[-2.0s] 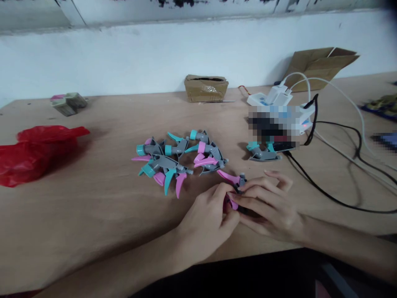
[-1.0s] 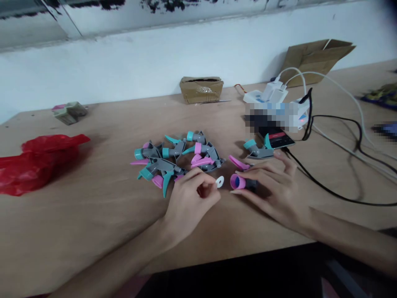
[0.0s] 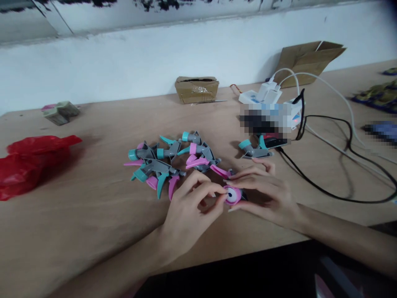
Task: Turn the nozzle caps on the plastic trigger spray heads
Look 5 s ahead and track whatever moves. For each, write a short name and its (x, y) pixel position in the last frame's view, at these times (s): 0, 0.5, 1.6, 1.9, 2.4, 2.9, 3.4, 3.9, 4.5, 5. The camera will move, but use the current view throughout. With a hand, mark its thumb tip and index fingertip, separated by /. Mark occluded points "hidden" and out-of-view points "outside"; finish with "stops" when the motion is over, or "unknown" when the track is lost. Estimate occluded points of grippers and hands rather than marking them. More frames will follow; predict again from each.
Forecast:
pink and grey trigger spray head: (236, 186) (237, 189) (210, 136) (213, 136) stops
teal and grey trigger spray head: (256, 150) (256, 150) (256, 150) (256, 150) (248, 164) (230, 197) (223, 192) (223, 187) stops
left hand: (221, 197)/(227, 196) (226, 200)/(231, 201) (217, 202)/(225, 200) (219, 203)/(228, 203) (219, 201)/(221, 199) (225, 209)/(226, 194) (223, 203)/(222, 189) (220, 200)/(221, 187) (216, 200)/(222, 189) (210, 198)/(210, 203)
right hand: (232, 207)/(231, 190) (232, 207)/(229, 192) (212, 143)/(211, 130) (236, 146)/(252, 140) (236, 176)/(237, 163) (230, 210)/(226, 202) (220, 205)/(219, 198) (216, 206)/(218, 195) (218, 199)/(217, 194) (219, 196)/(211, 189)

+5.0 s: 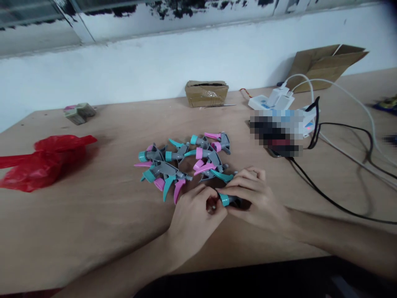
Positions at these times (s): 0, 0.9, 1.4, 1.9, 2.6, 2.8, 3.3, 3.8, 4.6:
teal and grey trigger spray head: (231, 193) (230, 189) (231, 191) (233, 195) (237, 196) (236, 195) (239, 189) (237, 151) (245, 148)
pile of pink, teal and grey spray heads: (178, 164) (178, 164) (178, 164) (178, 164) (178, 164) (178, 164) (178, 164) (180, 163) (203, 146)
left hand: (216, 203)/(216, 209) (222, 198)/(214, 210) (221, 205)/(223, 201) (225, 208)/(223, 208) (220, 210)/(224, 210) (218, 207)/(223, 207) (221, 210)/(226, 211) (165, 183)/(149, 150) (201, 152)/(192, 128)
right hand: (225, 202)/(218, 195) (231, 211)/(226, 190) (230, 214)/(226, 192) (230, 218)/(225, 198) (227, 219)/(223, 200) (227, 220)/(224, 198) (236, 215)/(229, 192) (226, 170)/(224, 133) (222, 163)/(222, 127)

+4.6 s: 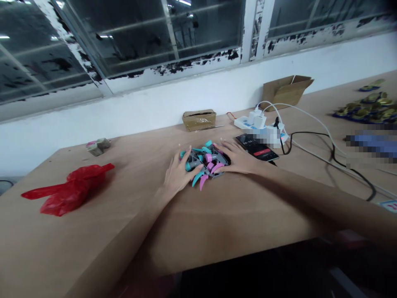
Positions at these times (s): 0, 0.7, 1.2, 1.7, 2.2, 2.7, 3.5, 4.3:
teal and grey trigger spray head: hidden hidden (237, 215) (231, 189) (225, 194) (227, 203) (225, 200) (229, 191)
small white washer: hidden hidden hidden (220, 188) (215, 196) hidden hidden (216, 193)
left hand: (200, 166)/(191, 149) (189, 179)/(186, 184) (247, 240)/(233, 235) (203, 187)/(203, 191) (211, 198)/(212, 194) (216, 203)/(217, 198) (211, 200)/(214, 199) (210, 193)/(213, 198)
right hand: (218, 173)/(215, 145) (215, 186)/(211, 177) (242, 228)/(227, 205) (231, 192)/(221, 183) (217, 202)/(213, 193) (222, 201)/(219, 197) (222, 197)/(215, 188) (221, 195)/(216, 187)

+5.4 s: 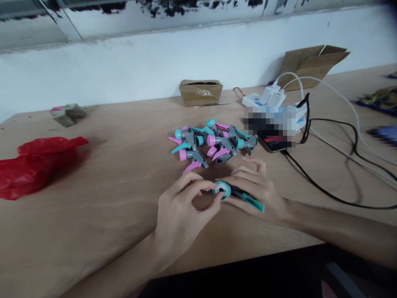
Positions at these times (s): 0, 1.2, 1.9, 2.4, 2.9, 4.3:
teal and grey trigger spray head: (236, 194) (235, 194) (235, 192) (234, 184) (201, 188) (162, 163)
left hand: (216, 194)/(217, 190) (215, 194)/(215, 197) (217, 194)/(215, 194) (218, 195)/(224, 191) (195, 203)/(194, 187) (187, 174)/(194, 172)
right hand: (225, 195)/(219, 185) (225, 193)/(219, 186) (224, 193)/(217, 185) (225, 187)/(222, 178) (211, 227)/(202, 181) (213, 189)/(212, 172)

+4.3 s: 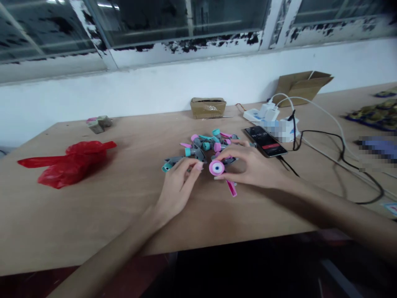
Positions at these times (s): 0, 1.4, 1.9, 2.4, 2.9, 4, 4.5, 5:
pink and grey trigger spray head: (224, 172) (236, 194) (237, 192) (236, 197) (238, 200) (237, 173) (235, 177) (235, 177)
small white washer: (217, 168) hidden hidden hidden hidden hidden (227, 172) (229, 172)
left hand: (201, 167)/(205, 167) (226, 189)/(225, 181) (228, 188)/(228, 181) (228, 196)/(226, 186) (230, 200)/(227, 189) (231, 193)/(235, 169) (226, 180)/(229, 171) (222, 177)/(229, 171)
right hand: (220, 179)/(219, 166) (222, 198)/(227, 188) (225, 195)/(228, 186) (226, 200)/(228, 192) (227, 199)/(230, 195) (232, 175)/(233, 167) (229, 180)/(225, 167) (230, 183)/(226, 168)

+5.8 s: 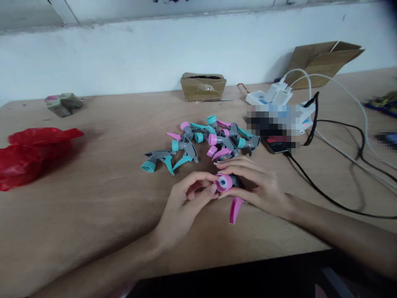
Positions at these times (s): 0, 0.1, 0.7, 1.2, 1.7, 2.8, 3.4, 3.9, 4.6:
pink and grey trigger spray head: (232, 189) (232, 190) (230, 191) (229, 199) (233, 195) (231, 196) (231, 196) (231, 193) (232, 199)
left hand: (216, 188)/(221, 181) (219, 190)/(222, 185) (214, 184)/(213, 186) (206, 187)/(212, 188) (221, 199)/(229, 195) (213, 194)/(217, 190) (214, 192)/(219, 191) (222, 207)/(228, 194) (221, 205)/(224, 195)
right hand: (225, 196)/(218, 175) (224, 198)/(217, 177) (222, 194)/(217, 174) (222, 210)/(218, 186) (226, 203)/(223, 180) (222, 207)/(218, 183) (223, 205)/(218, 183) (227, 197)/(223, 178) (226, 203)/(224, 183)

